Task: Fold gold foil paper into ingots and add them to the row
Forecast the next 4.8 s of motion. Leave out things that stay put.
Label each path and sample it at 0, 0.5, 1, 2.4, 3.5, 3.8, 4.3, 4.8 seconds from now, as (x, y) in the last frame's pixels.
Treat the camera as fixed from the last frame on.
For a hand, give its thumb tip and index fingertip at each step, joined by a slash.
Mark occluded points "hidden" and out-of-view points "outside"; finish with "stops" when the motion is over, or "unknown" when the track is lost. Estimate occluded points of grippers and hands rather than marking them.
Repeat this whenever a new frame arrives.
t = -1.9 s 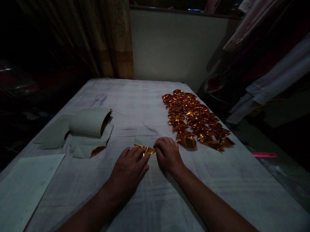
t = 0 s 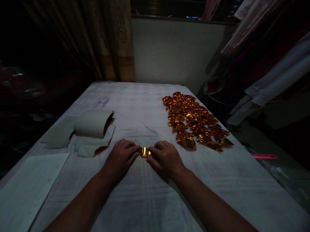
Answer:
left hand: (138, 152)/(140, 149) (141, 156)/(141, 152) (141, 153)/(139, 155) (136, 153)/(142, 148) (140, 152)/(143, 148) (138, 151)/(142, 150) (139, 150)/(142, 147) (135, 146)/(135, 146)
right hand: (148, 158)/(149, 152) (148, 157)/(149, 151) (152, 152)/(152, 153) (145, 160)/(147, 144) (151, 156)/(151, 142) (155, 149)/(151, 145) (156, 148)/(152, 147) (148, 160)/(145, 147)

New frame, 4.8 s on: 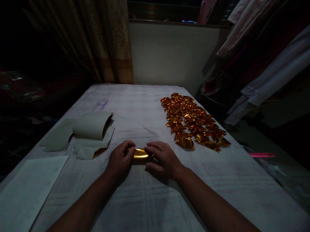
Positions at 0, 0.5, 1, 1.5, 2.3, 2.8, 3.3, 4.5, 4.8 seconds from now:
gold foil paper ingot: (140, 155) (142, 150) (148, 145) (150, 146) (146, 150) stops
left hand: (133, 147)/(134, 148) (138, 152)/(135, 137) (145, 160)/(149, 154) (143, 160)/(147, 150) (143, 163)/(148, 160) (142, 163)/(148, 159) (144, 164)/(148, 161) (140, 165)/(146, 163) (143, 162)/(147, 160)
right hand: (147, 161)/(144, 148) (151, 152)/(146, 149) (154, 148)/(152, 145) (152, 155)/(148, 154) (150, 159)/(149, 158) (151, 155)/(151, 158) (152, 154)/(152, 156) (154, 154)/(153, 154) (158, 148)/(156, 143)

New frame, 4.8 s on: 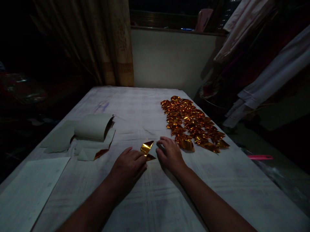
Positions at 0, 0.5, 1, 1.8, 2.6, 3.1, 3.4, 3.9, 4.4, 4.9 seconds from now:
left hand: (144, 164)/(148, 161) (142, 160)/(146, 157) (142, 160)/(145, 157) (143, 161)/(140, 164) (147, 163)/(152, 157) (146, 166)/(153, 162) (145, 167)/(151, 161) (144, 167)/(151, 159) (144, 168)/(150, 160) (144, 172)/(148, 169)
right hand: (159, 149)/(156, 145) (164, 153)/(156, 144) (154, 159)/(150, 159) (152, 160)/(149, 160) (151, 155)/(151, 156) (152, 155)/(152, 155) stops

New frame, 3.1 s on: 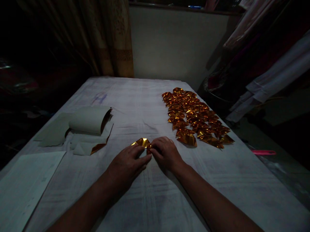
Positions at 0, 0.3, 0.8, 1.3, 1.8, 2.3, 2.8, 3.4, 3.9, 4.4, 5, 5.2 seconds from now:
left hand: (145, 162)/(152, 158) (144, 163)/(150, 157) (143, 162)/(150, 154) (143, 164)/(149, 156) (142, 168)/(147, 165) (132, 154)/(135, 153) (131, 150)/(134, 145) (132, 152)/(136, 151) (134, 156)/(136, 151) (138, 158)/(138, 149) (135, 153)/(138, 153) (136, 154)/(135, 156)
right hand: (152, 150)/(151, 150) (151, 150)/(151, 150) (151, 150)/(151, 150) (152, 149)/(151, 150) (153, 149)/(150, 150) (149, 156)/(147, 151) (147, 157)/(145, 153) (144, 161)/(142, 150) (143, 160)/(143, 149) (144, 157)/(143, 149) (146, 155)/(144, 151) (149, 151)/(146, 151)

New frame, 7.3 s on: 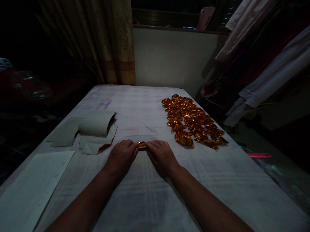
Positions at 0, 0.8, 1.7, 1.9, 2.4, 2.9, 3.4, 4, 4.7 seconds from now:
gold foil paper ingot: (141, 146) (146, 151) (146, 151) (146, 150) (146, 150) (145, 130) (142, 126) stops
left hand: (136, 149)/(137, 148) (143, 159)/(146, 154) (143, 166)/(148, 156) (140, 157)/(143, 159) (139, 151)/(138, 151) (137, 132)/(137, 135) (136, 125)/(136, 124) (135, 125)/(134, 131) (134, 125)/(135, 129)
right hand: (148, 152)/(144, 145) (152, 146)/(151, 145) (151, 161)/(151, 146) (152, 157)/(152, 145) (152, 151)/(152, 147) (150, 129)/(149, 135) (148, 123)/(143, 123) stops

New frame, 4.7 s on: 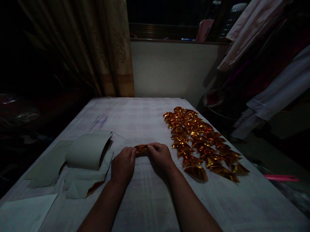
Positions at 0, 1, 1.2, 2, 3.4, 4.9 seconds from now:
gold foil paper ingot: (141, 150) (158, 119) (171, 108) (166, 109) (177, 110) (177, 110)
left hand: (134, 150)/(135, 153) (134, 148)/(135, 155) (131, 145)/(133, 154) (131, 146)/(133, 155) (118, 141)/(122, 142) (118, 141)/(123, 143)
right hand: (148, 146)/(144, 148) (166, 119)/(164, 119) (177, 108)/(175, 109) (173, 110)/(172, 108) (157, 105)/(156, 104) (133, 117)/(135, 114)

